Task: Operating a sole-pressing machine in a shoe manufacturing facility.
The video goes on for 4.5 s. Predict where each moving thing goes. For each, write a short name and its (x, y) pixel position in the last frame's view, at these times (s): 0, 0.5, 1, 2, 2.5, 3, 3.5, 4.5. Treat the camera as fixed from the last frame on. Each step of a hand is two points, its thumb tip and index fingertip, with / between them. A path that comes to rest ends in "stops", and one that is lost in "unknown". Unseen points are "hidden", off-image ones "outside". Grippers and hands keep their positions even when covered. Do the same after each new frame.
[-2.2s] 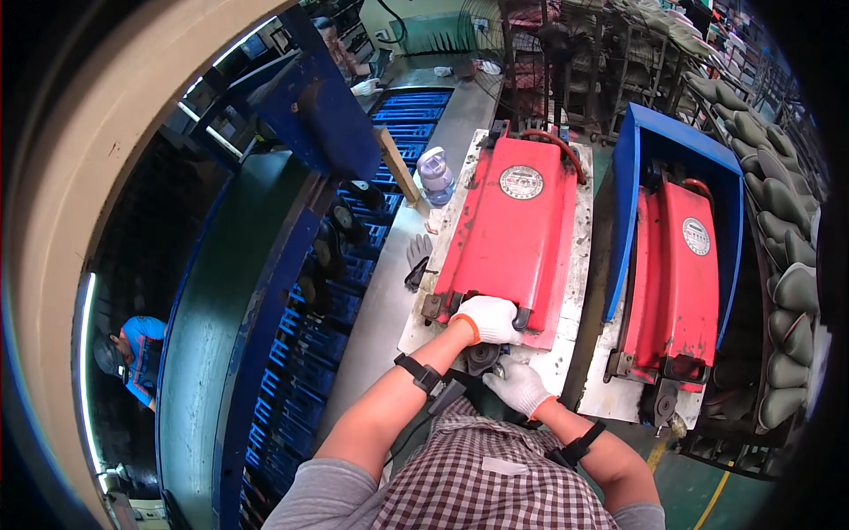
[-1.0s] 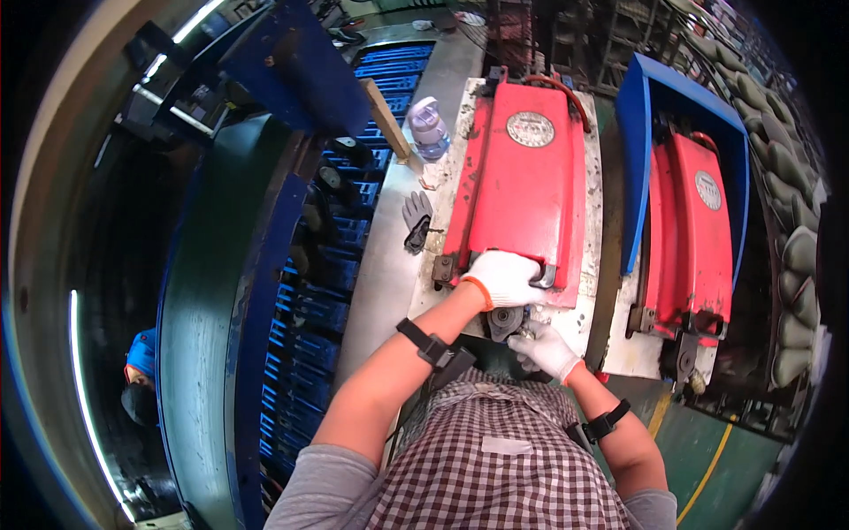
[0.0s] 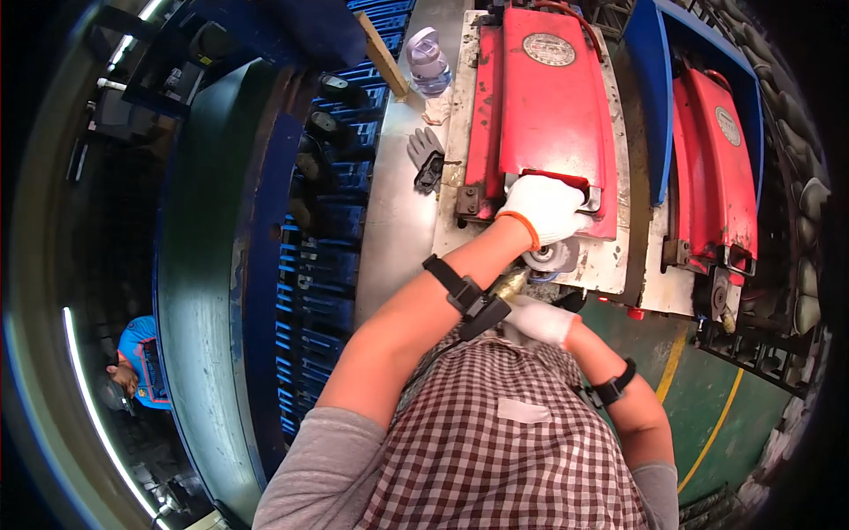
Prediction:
red press lid with dull round badge: (554, 113) (621, 96) (580, 30) stops
metal latch with brass handle: (544, 256) (551, 245) (551, 245) (551, 245) (551, 245) (531, 254) (514, 261) (520, 264)
black shoe on green last: hidden hidden (556, 137) (531, 285) (526, 291) (456, 243) (343, 273) hidden
left hand: (584, 219)/(564, 211) (623, 82)/(637, 30) (548, 143)/(569, 115) (512, 265)/(494, 196) (498, 263)/(489, 209) (372, 240)/(432, 211) (328, 263)/(337, 260) (278, 348)/(291, 340)
right hand: (497, 305)/(501, 325) (545, 184)/(561, 181) (577, 144)/(583, 119) (605, 298)/(568, 277) (598, 293)/(553, 281) (535, 261)/(504, 230) (514, 247)/(511, 224) (534, 244)/(524, 234)

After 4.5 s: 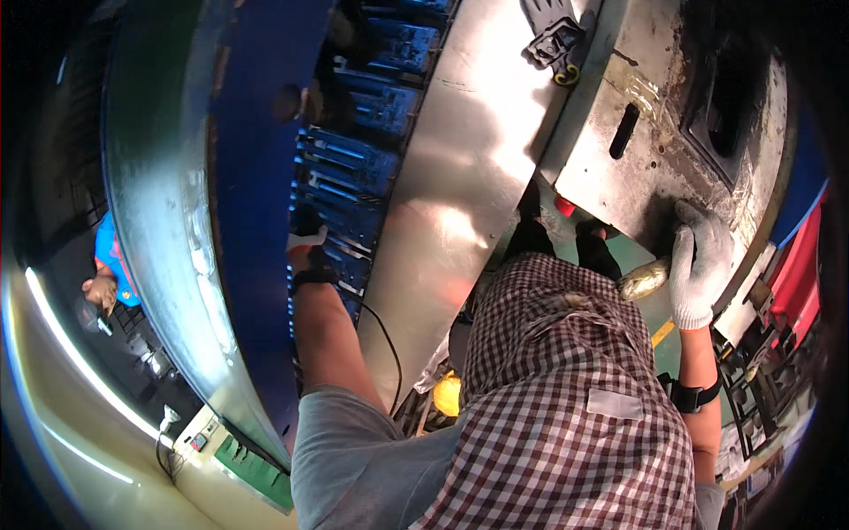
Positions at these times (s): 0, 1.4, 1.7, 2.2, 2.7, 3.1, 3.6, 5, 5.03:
red press lid with dull round badge: hidden hidden hidden (782, 105) (744, 80) (746, 80) (748, 70) stops
red press lid with bright round badge: (799, 285) (799, 285) (799, 285) (799, 285) (799, 285) (799, 285) (821, 263) hidden hidden
metal latch with brass handle: (670, 252) (711, 263) (711, 263) (711, 263) (694, 247) (688, 231) stops
dark latch with brass handle: (764, 361) (764, 361) (764, 361) (764, 361) (764, 361) (763, 351) (751, 324) (759, 344) (759, 344)
black shoe on green last: (306, 220) (727, 69) (739, 92) hidden hidden hidden hidden hidden hidden
right hand: (686, 230)/(682, 211) (691, 97)/(720, 68) (716, 137)/(738, 120) (643, 281)/(625, 253) (663, 250)/(636, 235) (754, 340)/(762, 333) (728, 345)/(723, 340) (753, 333)/(746, 283) (748, 329)/(740, 279)

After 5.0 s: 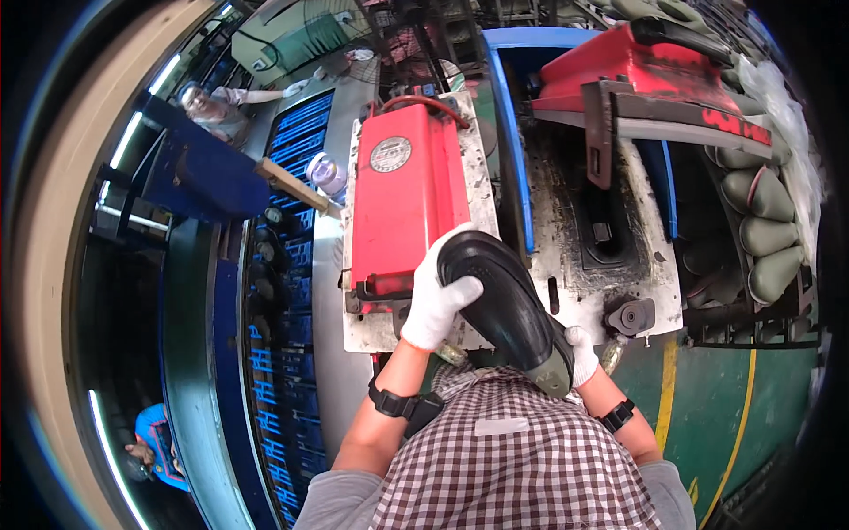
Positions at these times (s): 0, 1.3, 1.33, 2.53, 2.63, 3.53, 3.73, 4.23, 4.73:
black shoe on green last: (508, 310) (485, 331) (486, 330) (470, 302) (467, 299) (303, 353) (296, 371) (266, 353) (255, 352)
left hand: (481, 282)/(466, 227) (461, 289)/(454, 249) (461, 288)/(454, 249) (387, 226)/(396, 218) (383, 227)/(393, 219) (300, 368)/(309, 349) (296, 372)/(299, 370) (278, 365)/(260, 368) (340, 319)/(323, 297)
right hand: (566, 329)/(529, 310) (547, 338)/(509, 326) (546, 336)/(510, 326) (551, 284)/(495, 306) (546, 283)/(493, 304) (388, 356)/(371, 331) (438, 344)/(423, 315) (453, 348)/(438, 318) (444, 344)/(448, 326)

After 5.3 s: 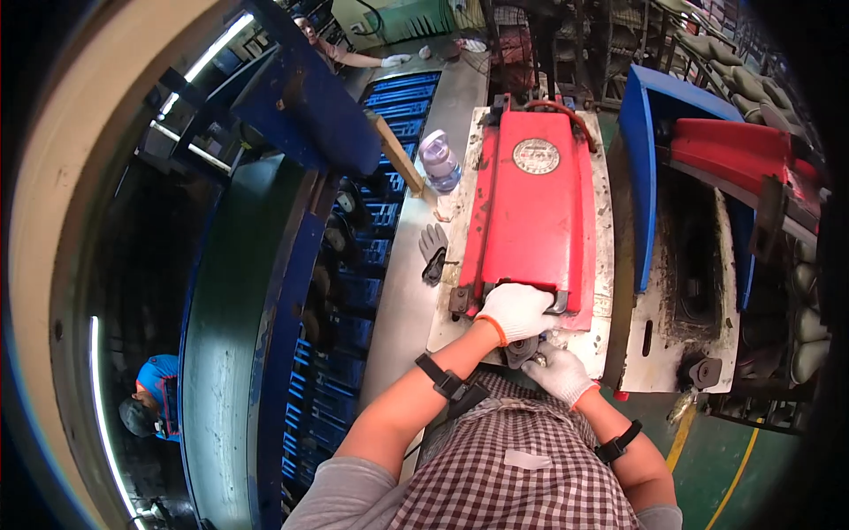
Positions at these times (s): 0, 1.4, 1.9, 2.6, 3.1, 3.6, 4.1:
metal latch with brass handle: (520, 348) (526, 343) (531, 336) (544, 345) (511, 342) (503, 340) (494, 339)
black shoe on green last: hidden hidden hidden (316, 391) (349, 370) (630, 299) (692, 238)
left hand: (559, 323)/(537, 311) (546, 311)/(538, 305) (374, 365)/(360, 361) (307, 390)/(315, 389) (343, 403)/(365, 388) (580, 344)/(573, 279) (782, 142)/(748, 79)
right hand: (526, 365)/(534, 352) (525, 357)/(528, 358) (537, 362)/(541, 337) (561, 368)/(562, 359) (519, 365)/(533, 359) (637, 347)/(639, 299) (681, 265)/(701, 238)

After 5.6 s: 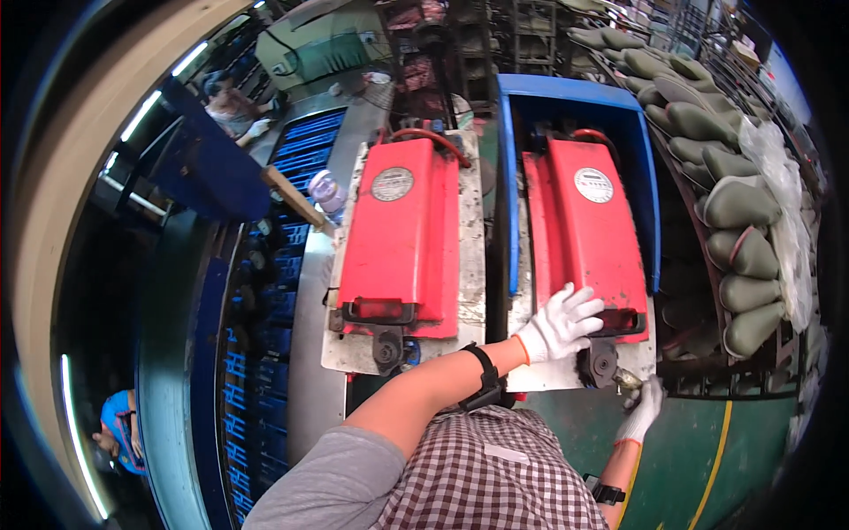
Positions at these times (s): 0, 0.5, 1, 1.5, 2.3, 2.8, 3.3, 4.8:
left hand: (581, 344)/(596, 321) (407, 324)/(399, 314) (418, 329)/(403, 325) stops
right hand: (651, 380)/(651, 374) (627, 346)/(630, 345) (630, 344)/(633, 344) (630, 343)/(634, 343) (632, 344)/(638, 341) (633, 344)/(639, 342) (633, 344)/(639, 343) (631, 344)/(632, 347)

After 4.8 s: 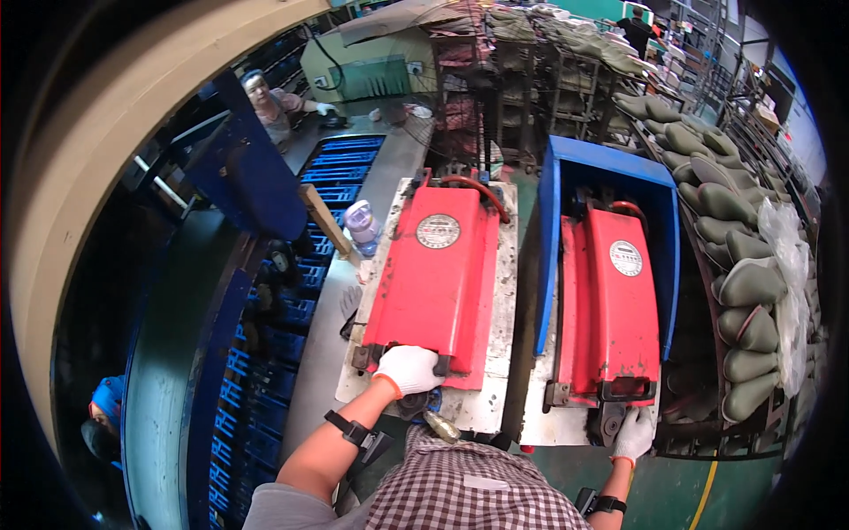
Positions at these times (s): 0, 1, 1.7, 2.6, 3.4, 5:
right hand: (638, 407)/(638, 409) (640, 408)/(646, 406) (638, 408)/(642, 407) (640, 407)/(643, 408) (640, 406)/(645, 408) (532, 422)/(533, 413)

